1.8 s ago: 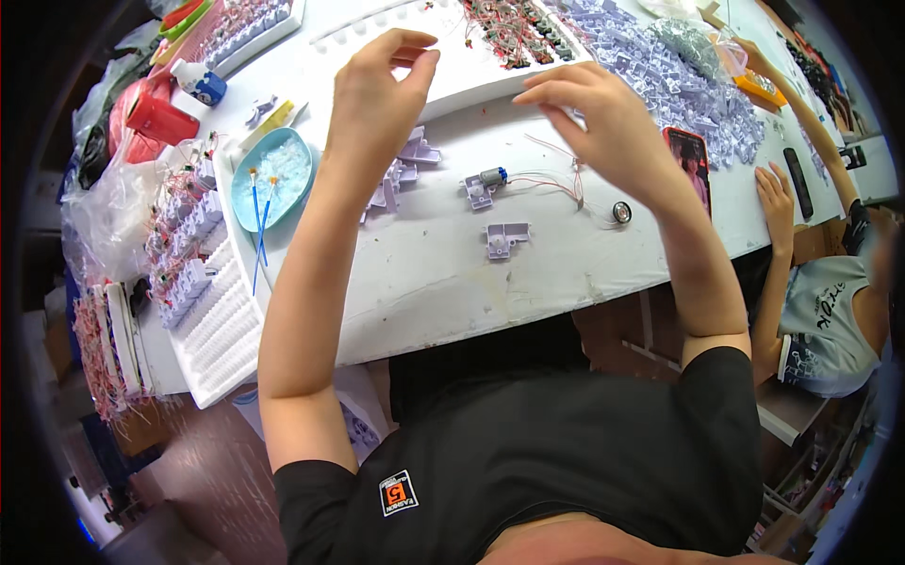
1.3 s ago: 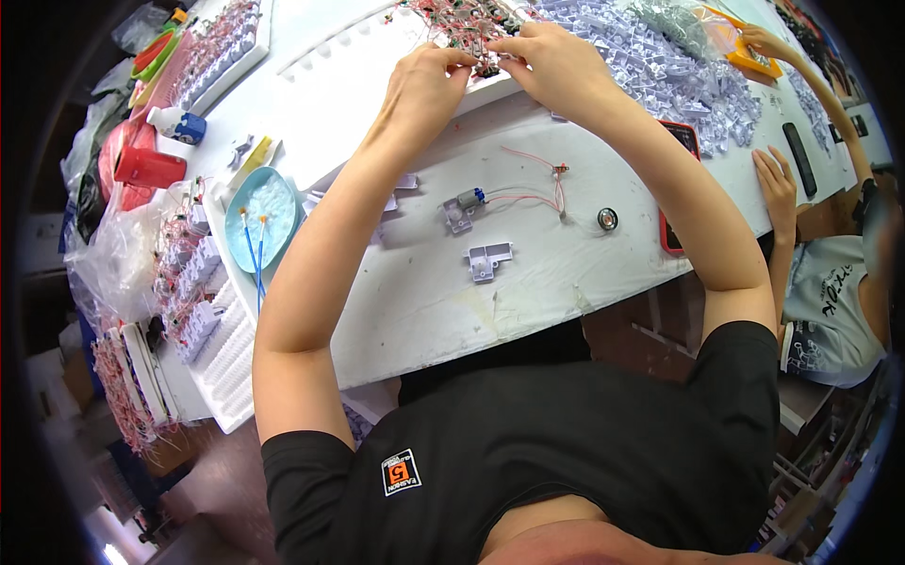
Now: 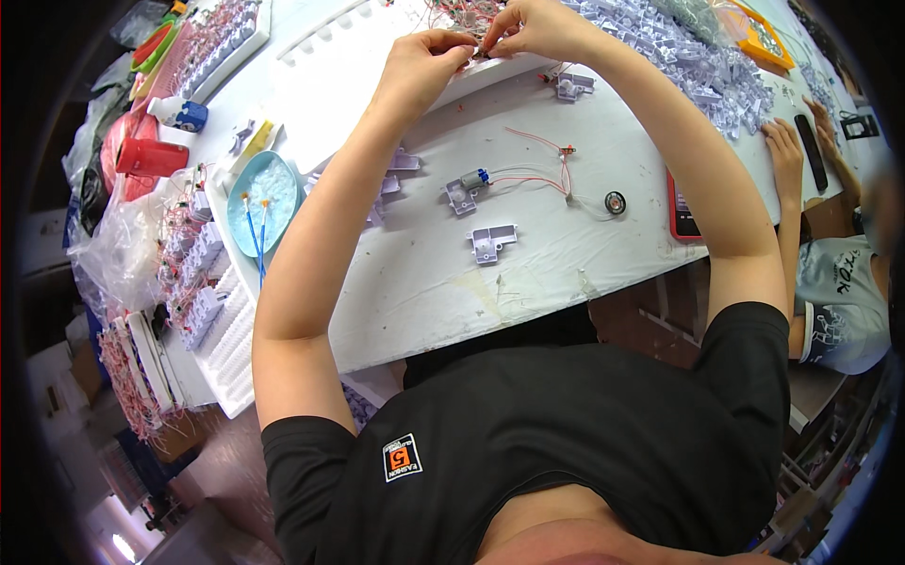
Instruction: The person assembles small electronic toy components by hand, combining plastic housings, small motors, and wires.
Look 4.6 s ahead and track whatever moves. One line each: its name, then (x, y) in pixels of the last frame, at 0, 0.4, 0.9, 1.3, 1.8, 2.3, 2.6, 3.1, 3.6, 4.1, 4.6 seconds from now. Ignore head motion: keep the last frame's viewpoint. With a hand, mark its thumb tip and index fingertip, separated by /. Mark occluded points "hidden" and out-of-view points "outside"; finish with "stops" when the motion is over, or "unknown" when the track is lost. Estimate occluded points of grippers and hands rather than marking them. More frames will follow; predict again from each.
small motor with blue cap and attached wires: hidden (473, 52) (473, 49) (472, 47) (473, 38) (385, 113) (479, 247) (524, 287) (508, 291) (494, 283) (498, 303)
left hand: (470, 50)/(474, 43) (467, 50)/(474, 43) (473, 47)/(469, 43) (486, 53)/(473, 44) (478, 40)/(454, 36) (389, 122)/(370, 111) (482, 263)/(472, 240) (511, 299)/(511, 277) (482, 306)/(501, 295) (474, 293)/(480, 279) (480, 309)/(484, 299)
right hand: (492, 53)/(480, 52) (493, 51)/(490, 49) (486, 19)/(481, 20) (483, 9)/(478, 11) (491, 9)/(488, 9) (547, 88)/(545, 78) (619, 240)/(620, 228) (549, 281)/(527, 263) (518, 300)/(496, 280) (501, 303)/(497, 269) (515, 314)/(502, 296)

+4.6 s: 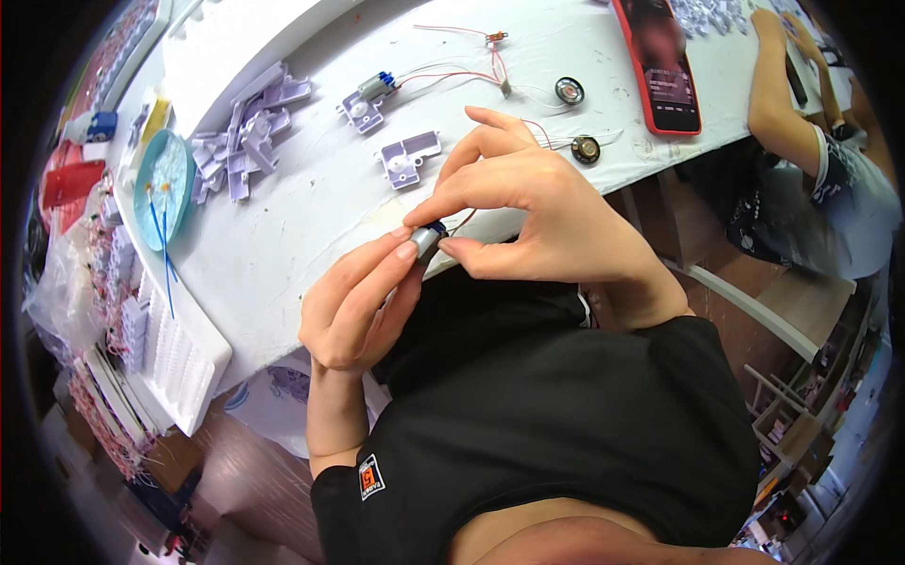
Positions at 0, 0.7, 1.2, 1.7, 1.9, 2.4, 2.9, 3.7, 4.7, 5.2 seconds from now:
small motor with blue cap and attached wires: (426, 239) (448, 105) (413, 160) (422, 160) (412, 166) stops
open lavender gearbox housing: (406, 158) (405, 161) (406, 183) (409, 177) (399, 183) stops
thin blue paintbrush: (165, 249) (165, 249) (165, 249) (165, 249) (165, 249) (165, 249) (169, 250) (127, 200) (261, 117) (252, 128)
left hand: (408, 253)/(403, 236) (398, 196)/(386, 139) (395, 210)/(385, 161) (401, 207)/(389, 160) (393, 211)/(376, 157) (135, 298)/(128, 280) (171, 293)/(174, 273) (106, 206)/(111, 194) (265, 113)/(262, 92) (249, 124)/(244, 112)
right hand: (451, 249)/(427, 227) (469, 126)/(462, 86) (450, 168)/(422, 147) (460, 176)/(437, 151) (457, 188)/(432, 154) (454, 263)/(440, 247) (446, 254)/(436, 229) (449, 254)/(440, 229) (388, 93)/(381, 83) (386, 92)/(385, 85)

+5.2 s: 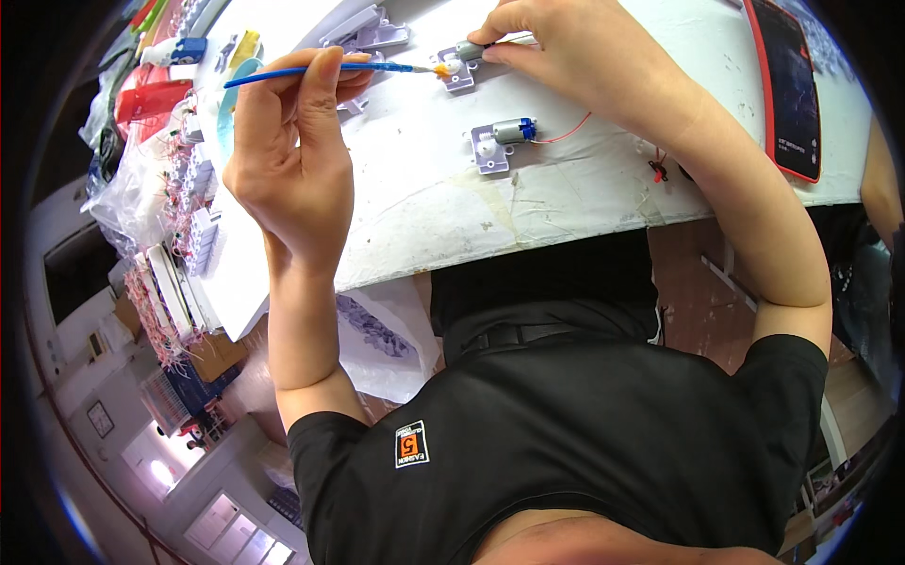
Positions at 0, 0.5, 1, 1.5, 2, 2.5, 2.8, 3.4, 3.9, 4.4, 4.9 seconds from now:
thin blue paintbrush: (337, 68) (338, 52) (356, 100) (401, 30) (358, 59) (194, 154) (207, 131) (294, 231) (376, 179) (367, 183) (417, 216)
left hand: (331, 64)/(328, 51) (320, 52)/(325, 36) (350, 97)/(337, 82) (397, 33)/(390, 11) (357, 53)/(349, 38) (179, 148)/(190, 150) (198, 125)/(204, 129) (228, 262)/(230, 229) (369, 179)/(360, 160) (372, 178)/(358, 148) (439, 203)/(416, 179)
right hand: (493, 49)/(494, 41) (494, 50)/(493, 41) (497, 50)/(498, 41) (498, 52)/(497, 42) (495, 48)/(493, 36) (510, 52)/(497, 36) (508, 51)/(494, 34) (537, 115)/(496, 81) (542, 148)/(525, 127) stops

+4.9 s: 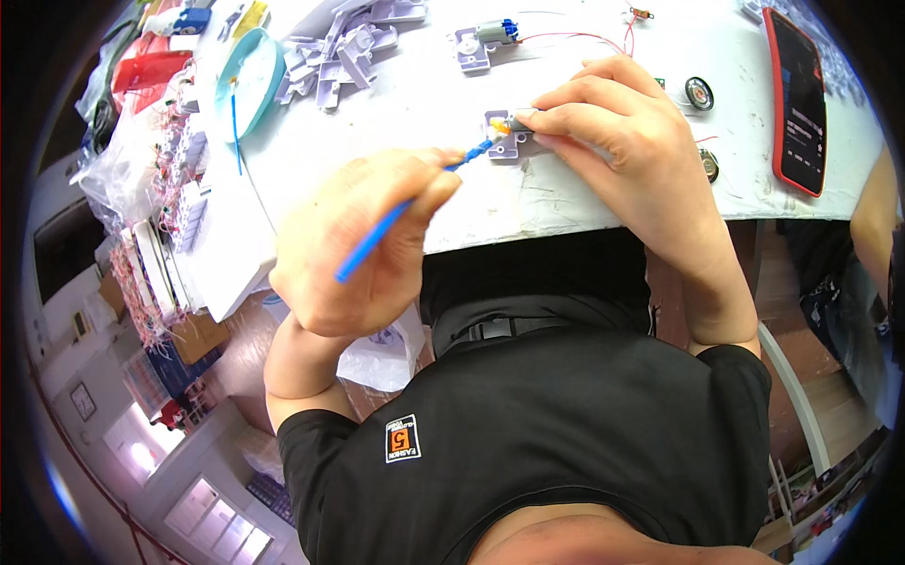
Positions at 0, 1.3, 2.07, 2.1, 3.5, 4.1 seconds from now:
thin blue paintbrush: (428, 191) (444, 213) (401, 193) (410, 201) (481, 227) (442, 224)
left hand: (451, 180)/(432, 151) (463, 209)/(440, 180) (411, 180)/(388, 172) (424, 192)/(400, 181) (481, 238)/(483, 215) (445, 233)/(440, 195)

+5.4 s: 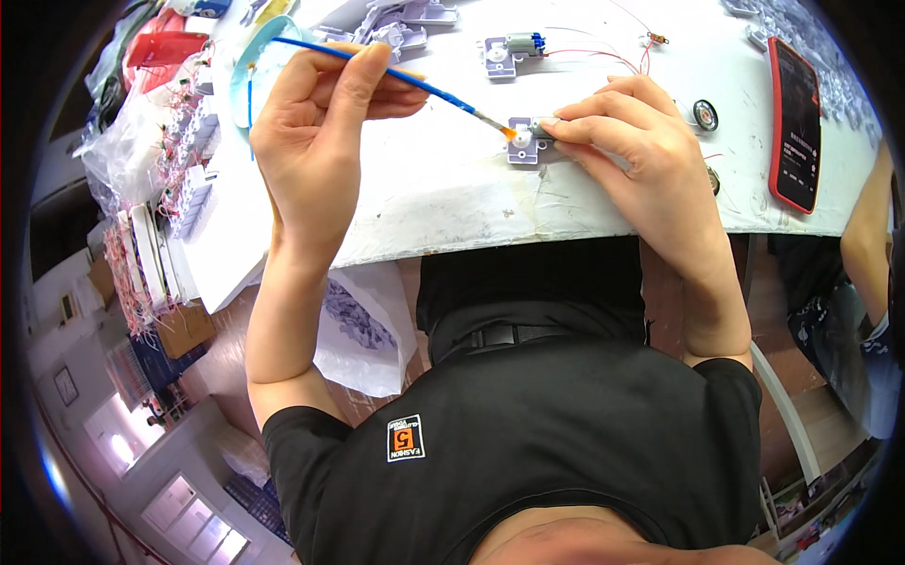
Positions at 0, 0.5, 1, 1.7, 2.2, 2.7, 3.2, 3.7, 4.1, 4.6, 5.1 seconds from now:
thin blue paintbrush: (396, 75) (478, 169) (265, 96) (220, 90) (358, 195) (485, 241) (300, 170) (257, 112) (265, 115) stops
left hand: (373, 60)/(387, 52) (498, 164)/(495, 142) (195, 113)/(216, 89) (204, 81)/(210, 85) (324, 209)/(315, 167) (494, 235)/(491, 208) (263, 193)/(264, 171) (247, 129)/(251, 98) (190, 181)/(216, 110) (395, 238)/(345, 179) (366, 301)/(306, 253)
right hand: (571, 145)/(561, 123) (572, 145)/(562, 123) (569, 141)/(565, 126) (572, 140)/(563, 124) (563, 139)/(562, 125) (563, 146)/(555, 125) (560, 139)/(560, 126) (580, 161)/(567, 134) (589, 169)/(572, 140) (601, 157)/(590, 123) (621, 137)/(613, 102)

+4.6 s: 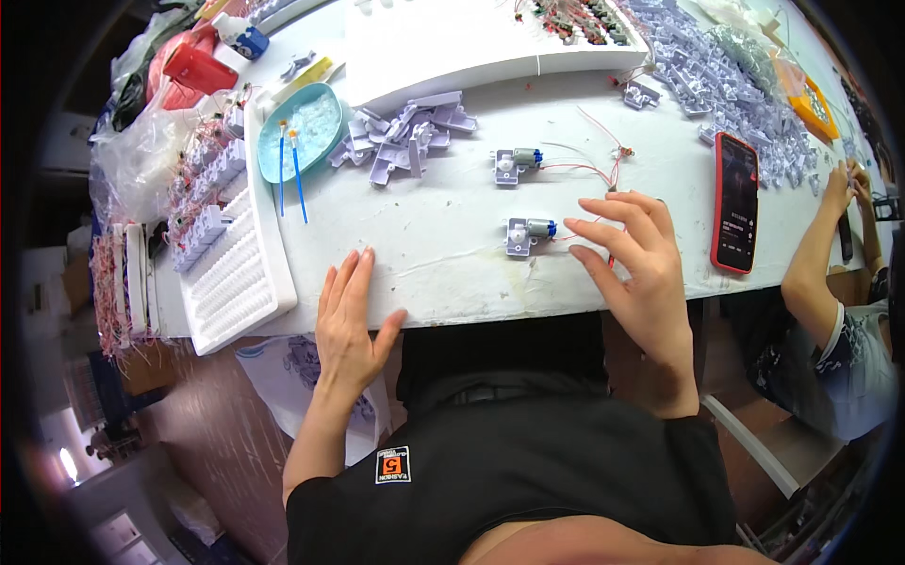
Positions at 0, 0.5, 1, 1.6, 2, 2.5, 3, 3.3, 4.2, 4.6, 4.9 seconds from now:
lavender plastic gearbox cover: hidden hidden (400, 159) (476, 184) (508, 139) (499, 151) (494, 145) (492, 145) (504, 163) (510, 161) (516, 172)
left hand: (398, 310)/(363, 251) (371, 363)/(324, 311) (424, 158)/(405, 141) (446, 174)/(459, 157) (484, 168)/(502, 124) (460, 174)/(473, 143) (446, 175)/(464, 145) (445, 174)/(461, 144) (476, 182)/(493, 164) (472, 156)/(488, 131) (421, 92)/(419, 76)
right hand: (580, 249)/(575, 223) (595, 233)/(592, 206) (584, 242)/(579, 220) (518, 178)/(488, 151) (537, 138)/(526, 118) (548, 133)/(549, 124) (546, 122)/(561, 119) (543, 124)/(560, 116) (539, 175)/(537, 169) (544, 153)/(532, 157) (540, 175)/(514, 171)

